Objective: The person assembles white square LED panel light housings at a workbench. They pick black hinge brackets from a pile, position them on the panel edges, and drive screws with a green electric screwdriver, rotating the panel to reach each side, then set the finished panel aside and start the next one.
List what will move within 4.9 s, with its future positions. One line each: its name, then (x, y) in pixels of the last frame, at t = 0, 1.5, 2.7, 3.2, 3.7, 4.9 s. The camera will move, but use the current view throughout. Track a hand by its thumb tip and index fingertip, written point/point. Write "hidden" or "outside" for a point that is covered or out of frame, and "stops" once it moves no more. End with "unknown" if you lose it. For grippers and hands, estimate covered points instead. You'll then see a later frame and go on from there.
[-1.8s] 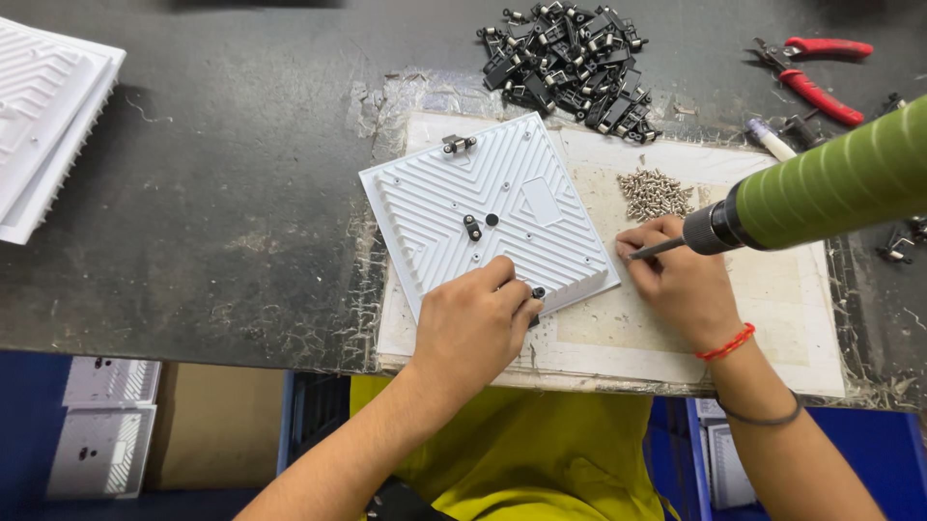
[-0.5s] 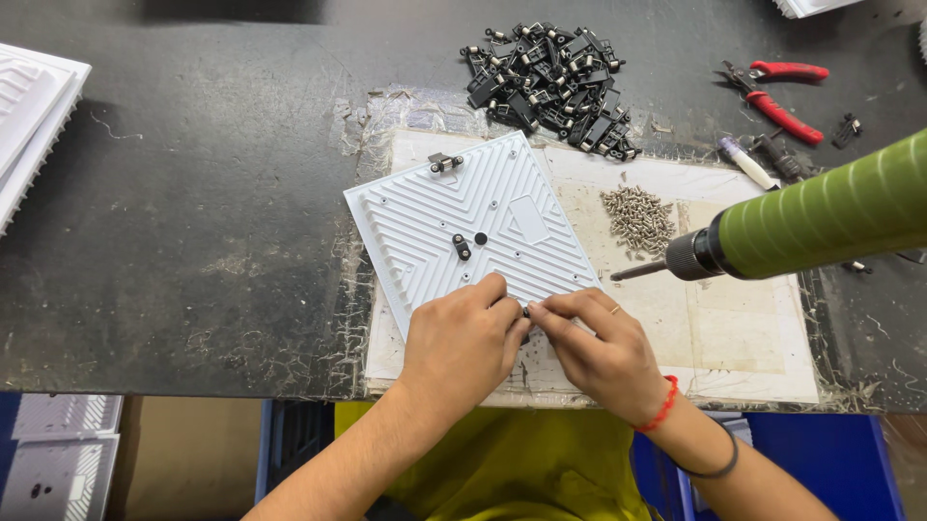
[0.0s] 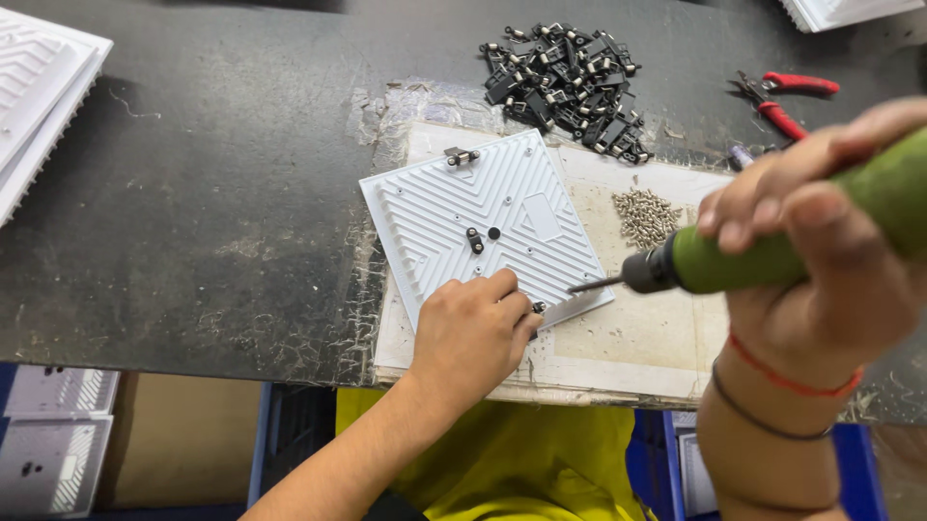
green electric screwdriver: (782, 239) (716, 298) (775, 182) stops
left hand: (536, 320)/(518, 322) (545, 333)/(527, 337) (544, 332)/(484, 252) stops
right hand: (769, 226)/(803, 186) (793, 329)/(810, 265) (641, 276)/(633, 257) (617, 290)/(613, 279) (628, 331)/(627, 320) (611, 323)/(612, 305)

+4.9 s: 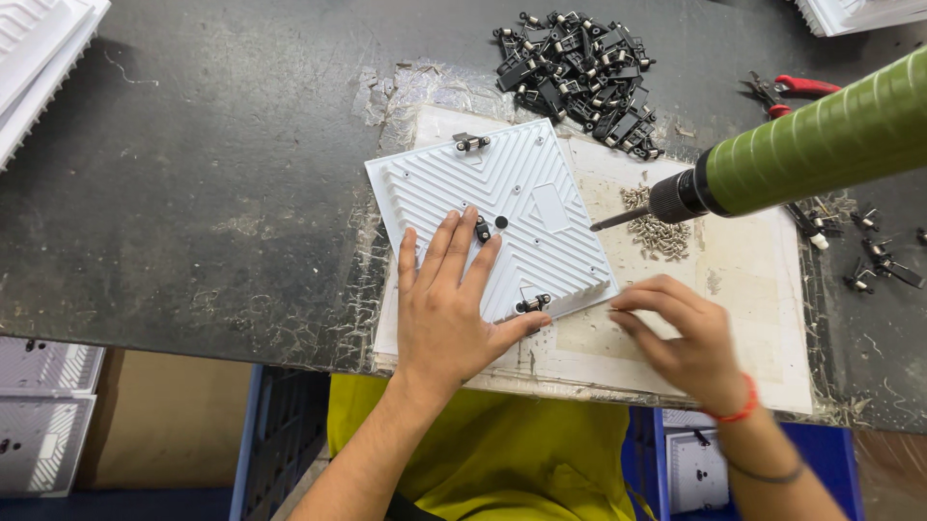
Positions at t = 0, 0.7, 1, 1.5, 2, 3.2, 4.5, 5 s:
white square LED panel housing: (492, 229) (490, 227) (490, 230) (487, 230) (485, 228) (486, 229) (492, 322) (416, 398)
green electric screwdriver: (804, 149) (804, 149) (804, 149) (751, 286) (734, 294) (789, 248) (701, 46) (701, 46)
black hinge bracket: (533, 304) (533, 304) (533, 304) (533, 304) (533, 304) (533, 304) (502, 413) (248, 509)
left hand: (547, 322)/(492, 238) (533, 317)/(503, 242) (548, 327)/(503, 244) (551, 322)/(488, 227) (551, 322)/(491, 229) (543, 328)/(529, 278) (484, 430)/(496, 380) (296, 458)/(250, 419)
right hand: (613, 319)/(615, 301) (535, 320)/(523, 302) (756, 340)/(809, 319) (773, 257)/(813, 220) (751, 264)/(812, 221) (740, 264)/(786, 197) (701, 288)/(726, 249) (655, 292)/(667, 262)

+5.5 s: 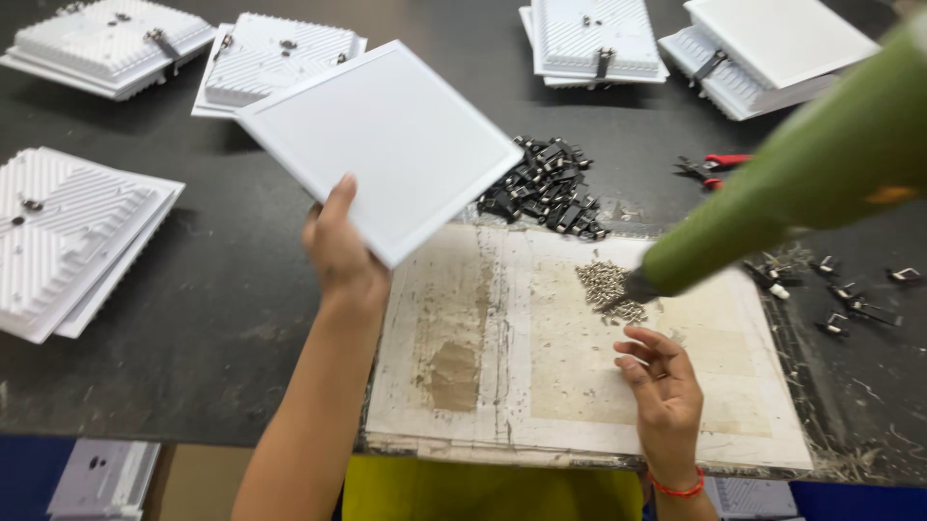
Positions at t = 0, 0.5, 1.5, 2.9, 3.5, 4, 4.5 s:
white square LED panel housing: (380, 149) (449, 59) (417, 87) stops
white square LED panel housing: (43, 229) (43, 229) (43, 229) (442, 306) (458, 310) (463, 306) (463, 303)
green electric screwdriver: (789, 177) (789, 177) (789, 177) (769, 259) (729, 275) (754, 303) (749, 334)
left hand: (345, 174)/(349, 165) (434, 37)/(433, 76) (229, 184)/(112, 105) (496, 395)/(495, 354) (518, 385)/(496, 338) (522, 384)/(501, 332) (522, 386)/(503, 335)
right hand: (628, 362)/(638, 334) (618, 363)/(626, 336) (614, 363)/(622, 335) (707, 284)/(705, 238) (620, 275)/(630, 252) (629, 294)/(643, 268) (608, 300)/(631, 272)

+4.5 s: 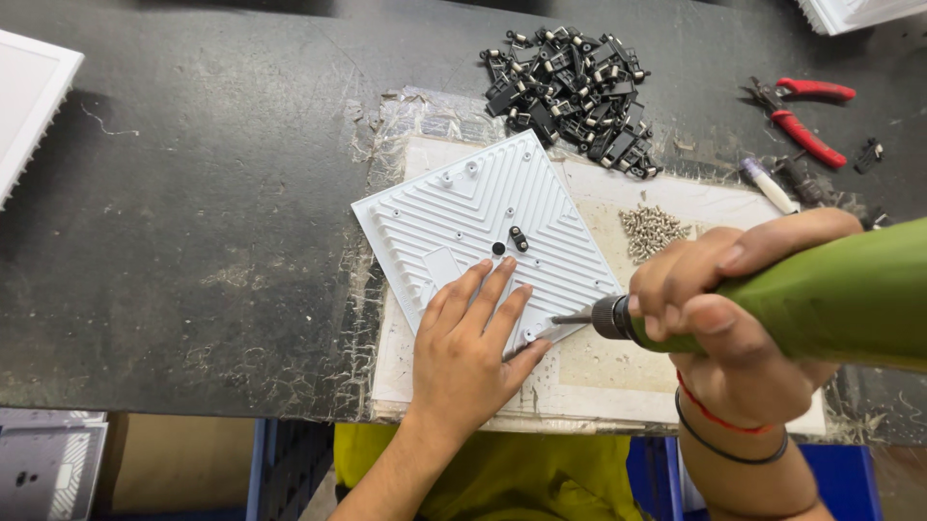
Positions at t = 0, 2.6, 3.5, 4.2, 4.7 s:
green electric screwdriver: (789, 300) (803, 274) stops
black hinge bracket: hidden hidden (618, 138) (609, 141) (649, 140)
left hand: (541, 342)/(525, 286) (533, 385)/(497, 297) (512, 349)/(479, 269) stops
right hand: (715, 288)/(749, 254) (798, 202)/(745, 164) (606, 156)/(611, 128) (610, 162)/(608, 136) (652, 158)/(655, 124)

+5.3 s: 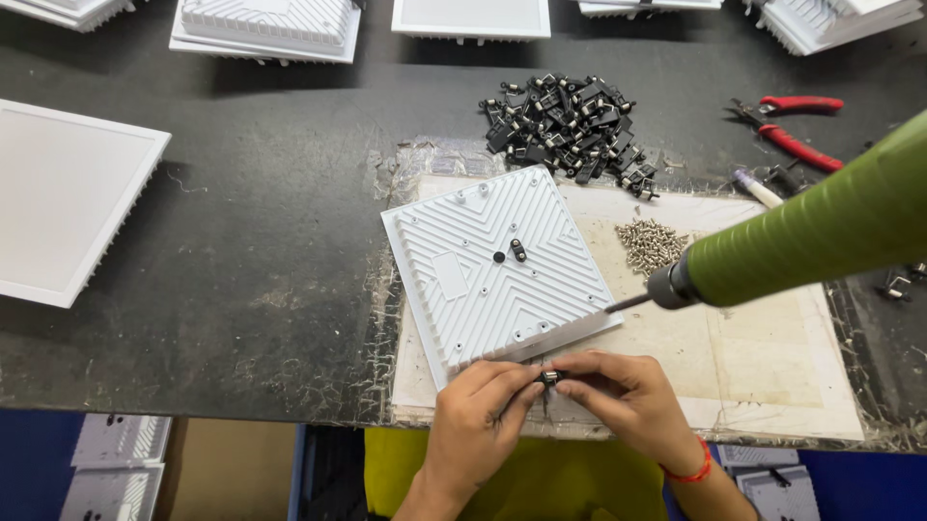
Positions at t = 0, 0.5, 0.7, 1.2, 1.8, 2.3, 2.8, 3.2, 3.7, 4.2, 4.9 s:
black hinge bracket: (549, 379) (546, 381) (551, 383) (554, 384) (554, 403) (540, 344) (535, 354) (536, 343) (538, 341) (543, 332) (546, 331)
left hand: (537, 389)/(533, 371) (529, 392)/(531, 377) (535, 395)/(532, 384) (535, 381)/(535, 393) (555, 412)/(549, 415) (535, 337)/(507, 313) (524, 321)/(528, 308) (535, 339)/(522, 336) (538, 340)/(523, 339) (542, 342)/(525, 339) (547, 342)/(529, 334)
right hand: (569, 391)/(559, 367) (569, 385)/(565, 366) (575, 388)/(567, 369) (584, 376)/(572, 371) (572, 412)/(574, 424) (529, 361)/(550, 355) (528, 371)/(566, 379) (670, 305)/(667, 291) (660, 292)/(652, 277) (569, 338)/(564, 320) (565, 330)/(559, 319)

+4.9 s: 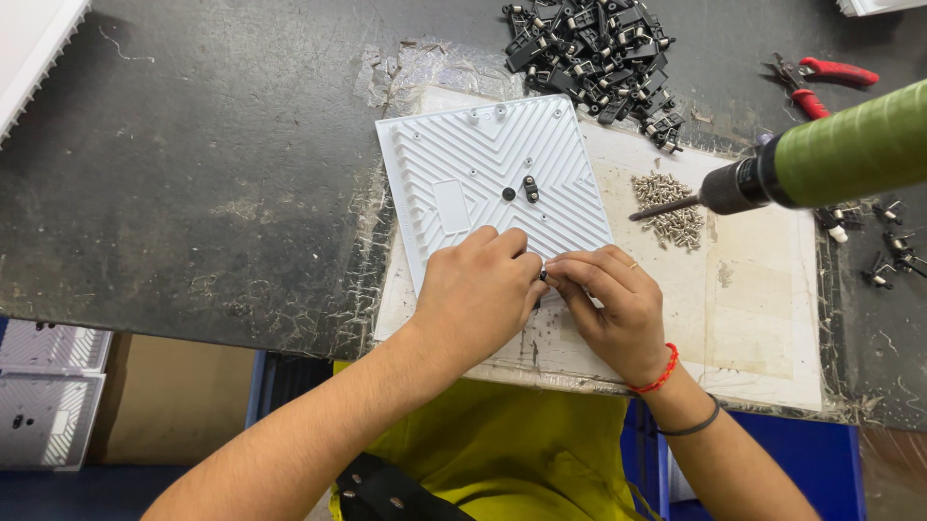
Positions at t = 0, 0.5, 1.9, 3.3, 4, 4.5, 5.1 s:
green electric screwdriver: (840, 155) (840, 155) (788, 287) (776, 323) (790, 257) outside outside
left hand: (539, 291)/(522, 280) (538, 291)/(521, 283) (543, 295)/(526, 293) (551, 304)/(534, 301) (545, 305)/(517, 237) (540, 298)/(503, 226) (538, 297)/(504, 225)
right hand: (559, 281)/(557, 269) (569, 289)/(556, 272) (873, 338)/(849, 277) (853, 371)/(872, 350) (868, 294)/(830, 231) (754, 246)/(735, 220) (672, 263)/(667, 251)

